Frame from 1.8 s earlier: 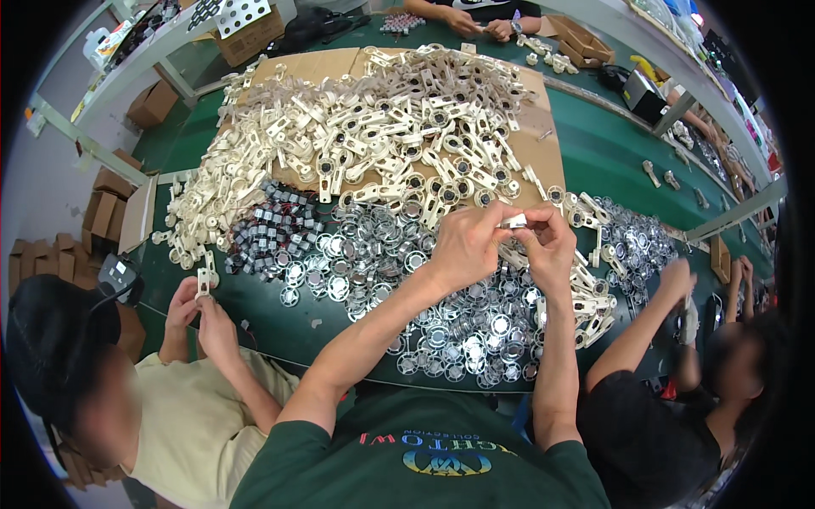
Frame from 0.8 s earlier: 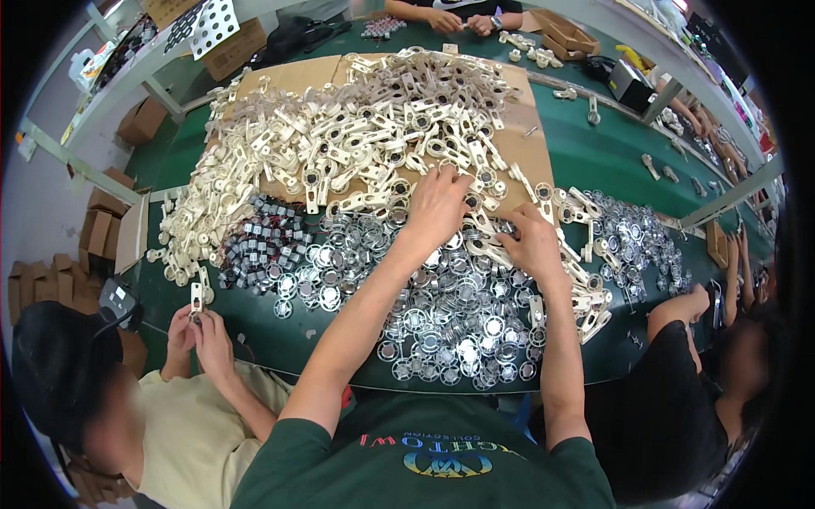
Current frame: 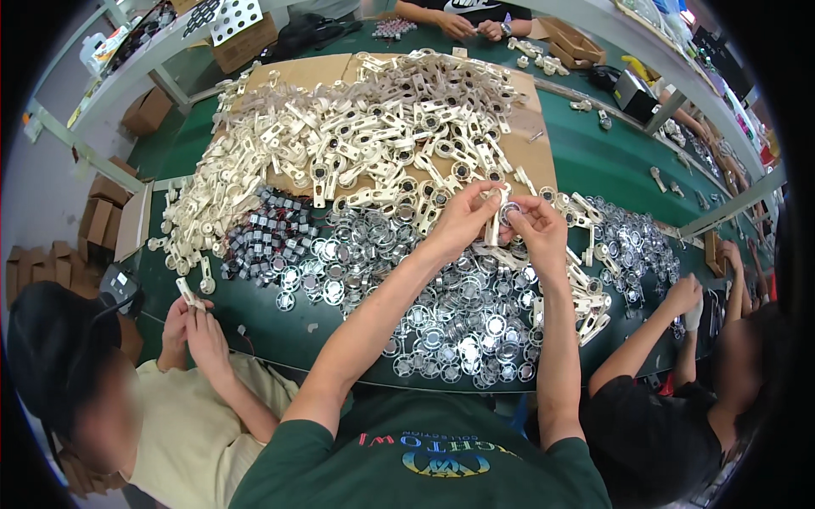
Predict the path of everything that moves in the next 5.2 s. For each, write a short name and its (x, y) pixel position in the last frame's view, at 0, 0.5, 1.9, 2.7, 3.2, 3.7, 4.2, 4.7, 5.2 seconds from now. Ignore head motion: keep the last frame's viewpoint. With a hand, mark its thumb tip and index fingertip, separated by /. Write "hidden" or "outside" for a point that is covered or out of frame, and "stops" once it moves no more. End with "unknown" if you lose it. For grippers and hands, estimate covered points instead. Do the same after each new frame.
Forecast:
cream plastic handle: (495, 214) (483, 213) (474, 228) (473, 236) (480, 233) (489, 236) (499, 246) (644, 213) (644, 213)
round chrome cap: (511, 214) (507, 212) (492, 222) (486, 229) (491, 227) (495, 227) (503, 232) (649, 216) (649, 216)
left hand: (499, 197)/(504, 191) (495, 223)/(502, 195) (481, 240)/(496, 205) (484, 225)/(492, 215) (486, 222)/(494, 209) (489, 221)/(496, 212) (498, 232)/(505, 217) (447, 203)/(437, 185) (450, 194)/(445, 182)
right hand: (510, 215)/(509, 198) (502, 225)/(512, 195) (489, 240)/(495, 208) (488, 243)/(489, 212) (491, 239)/(494, 208) (495, 239)/(499, 209) (502, 241)/(513, 227) (543, 216)/(544, 203) (460, 260)/(468, 246)

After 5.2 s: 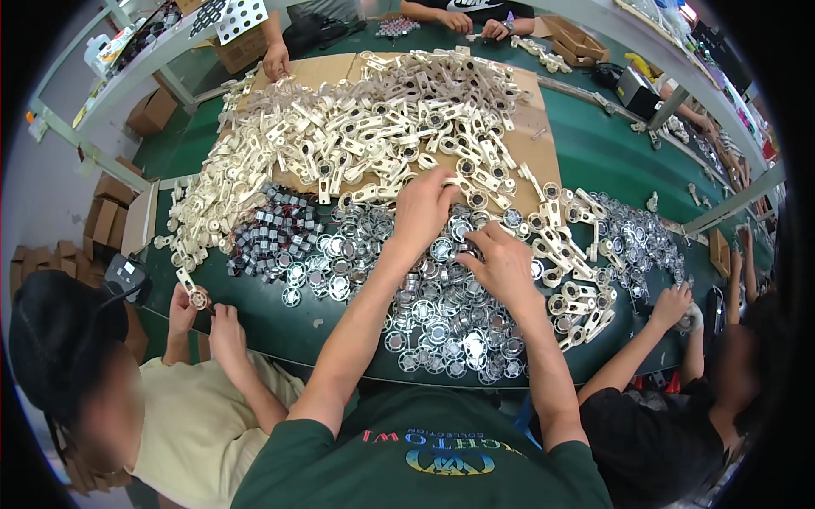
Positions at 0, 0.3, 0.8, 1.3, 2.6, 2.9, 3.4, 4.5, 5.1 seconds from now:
cream plastic handle: (450, 185) (430, 200) (451, 212) (458, 214) (437, 215) (437, 227) (440, 229) (444, 228) (442, 236)
round chrome cap: hidden (463, 231) (473, 217) (480, 212) (436, 233) (424, 224) (436, 225) (441, 227) (439, 234)
left hand: (454, 190)/(449, 179) (441, 178)/(448, 173) (464, 223)/(474, 184) (473, 222)/(481, 193) (477, 228)/(474, 197) (471, 240)/(479, 199) (468, 241)/(479, 204) (485, 231)/(486, 208) (473, 245)/(489, 213)
right hand: (464, 256)/(472, 242) (486, 228)/(483, 218) (492, 229)/(500, 199) (484, 220)/(497, 194) (483, 242)/(485, 208) (477, 237)/(480, 203) (477, 238)/(478, 206) (493, 245)/(485, 212) (486, 245)/(484, 212)

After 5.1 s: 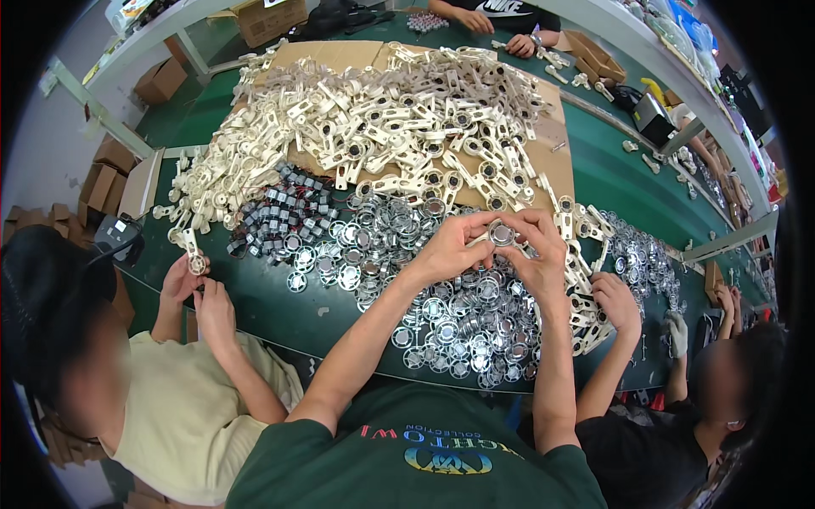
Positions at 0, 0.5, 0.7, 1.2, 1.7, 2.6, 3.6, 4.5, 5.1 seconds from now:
cream plastic handle: (488, 235) (488, 245) (487, 245) (508, 234) (651, 189) stops
round chrome cap: (502, 234) (503, 233) (504, 233) (514, 236) (642, 187) stops
cream plastic handle: hidden hidden hidden hidden hidden (453, 194) (475, 217) (474, 236) (480, 236)
round chrome cap: hidden hidden hidden hidden hidden (483, 238) (502, 221) (488, 234) (489, 237)
left hand: (490, 247)/(507, 218) (493, 232)/(509, 219) (493, 230)/(509, 222) (506, 242)/(511, 227) (455, 187)/(447, 173) (467, 207)/(460, 180) (475, 237)/(486, 200) (474, 252)/(496, 231) (487, 236)/(496, 232)
right hand: (501, 249)/(505, 216) (501, 252)/(504, 218) (502, 253)/(503, 217) (510, 248)/(520, 236) (566, 209)/(563, 199) (484, 250)/(483, 240) (500, 236)/(503, 205) (506, 246)/(479, 222) (500, 250)/(479, 223)

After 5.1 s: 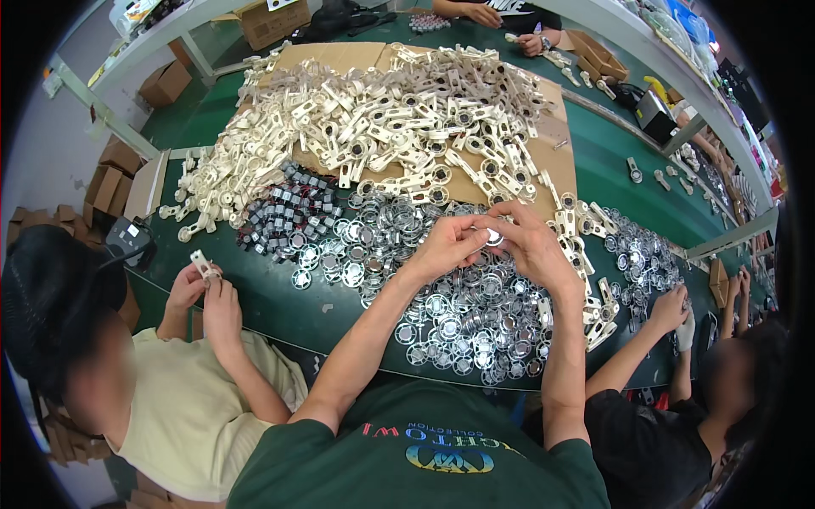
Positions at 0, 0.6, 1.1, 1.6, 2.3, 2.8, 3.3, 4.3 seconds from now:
cream plastic handle: (484, 235) (506, 228) (679, 211) stops
round chrome cap: (493, 237) (508, 233) (683, 213) stops
cream plastic handle: hidden hidden hidden (470, 178) (487, 219) (486, 305) (476, 348) (496, 324)
round chrome cap: hidden hidden hidden (505, 222) (512, 237) (509, 326) (493, 375) (506, 318)
left hand: (490, 234)/(498, 230) (504, 236)/(516, 221) (451, 202)/(444, 182) (477, 191)/(465, 166) (495, 231)/(490, 193) (490, 268)/(484, 232) (479, 297)/(483, 258) (479, 292)/(497, 260)
right hand: (502, 247)/(482, 220) (503, 243)/(512, 228) (565, 195)/(565, 187) (503, 221)/(508, 217) (505, 237)/(512, 220) (490, 287)/(505, 263) (485, 317)/(492, 295) (488, 297)/(500, 269)

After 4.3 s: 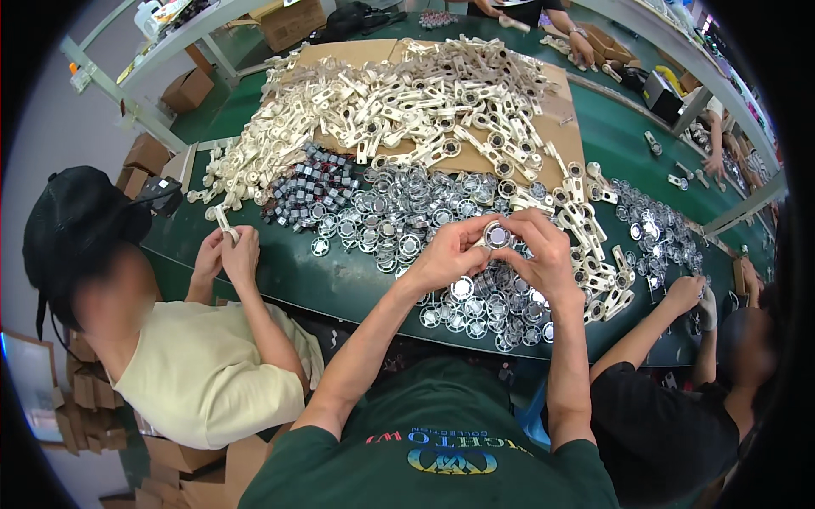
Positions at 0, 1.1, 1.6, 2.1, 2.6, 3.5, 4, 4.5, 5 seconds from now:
cream plastic handle: (486, 238) (559, 142) (607, 91) stops
round chrome cap: (498, 235) (562, 141) (600, 85) stops
cream plastic handle: hidden (518, 148) (518, 148) (494, 148) (480, 157) (480, 162) (482, 165) stops
round chrome cap: hidden hidden hidden hidden (514, 183) (487, 156) stops
left hand: (488, 251)/(505, 221) (525, 219)/(536, 207) (495, 173)/(498, 154) (501, 182)/(502, 158) (506, 194)/(490, 172) (495, 207)/(517, 176) (499, 211)/(517, 184) (497, 213)/(516, 187) (498, 211)/(514, 181)
right hand: (496, 254)/(505, 224) (531, 230)/(538, 212) (602, 174)/(599, 170) (533, 203)/(543, 192) (524, 205)/(534, 196) (514, 201)/(510, 175) stops

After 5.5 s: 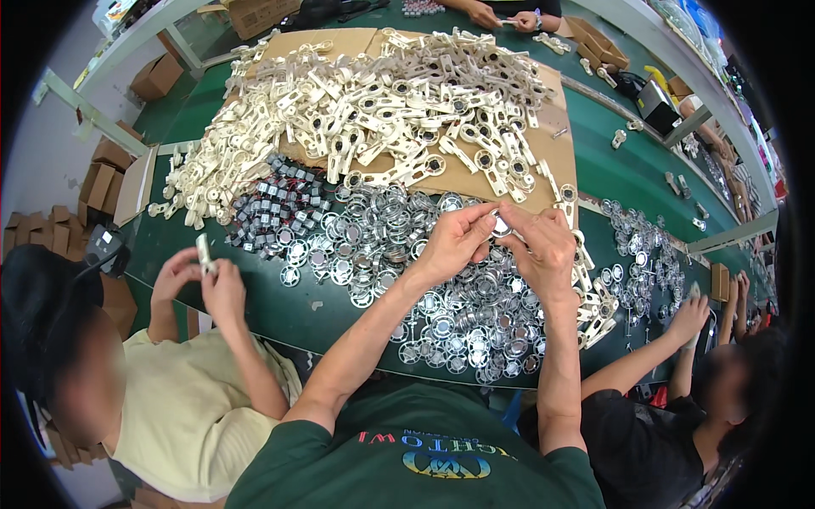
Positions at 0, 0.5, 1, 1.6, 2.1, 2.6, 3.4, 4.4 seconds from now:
cream plastic handle: (492, 225) (511, 219) (543, 197) (642, 153) (642, 153) (642, 153) hidden hidden
round chrome cap: (500, 224) (513, 226) (566, 191) (638, 153) (638, 153) (638, 153) hidden hidden
cream plastic handle: hidden hidden hidden hidden (463, 172) (465, 187) (461, 184) (469, 202)
left hand: (496, 220)/(506, 209) (509, 226)/(519, 211) (504, 199)/(513, 174) (456, 166)/(464, 142) (466, 187)/(467, 157) (474, 203)/(469, 172) (471, 196)/(462, 166) (474, 204)/(483, 186)
right hand: (506, 238)/(506, 210) (509, 238)/(520, 219) (562, 202)/(565, 197) (490, 218)/(496, 199) (476, 224)/(477, 204) (469, 217)/(477, 210) (472, 221)/(485, 188) (473, 218)/(486, 184)

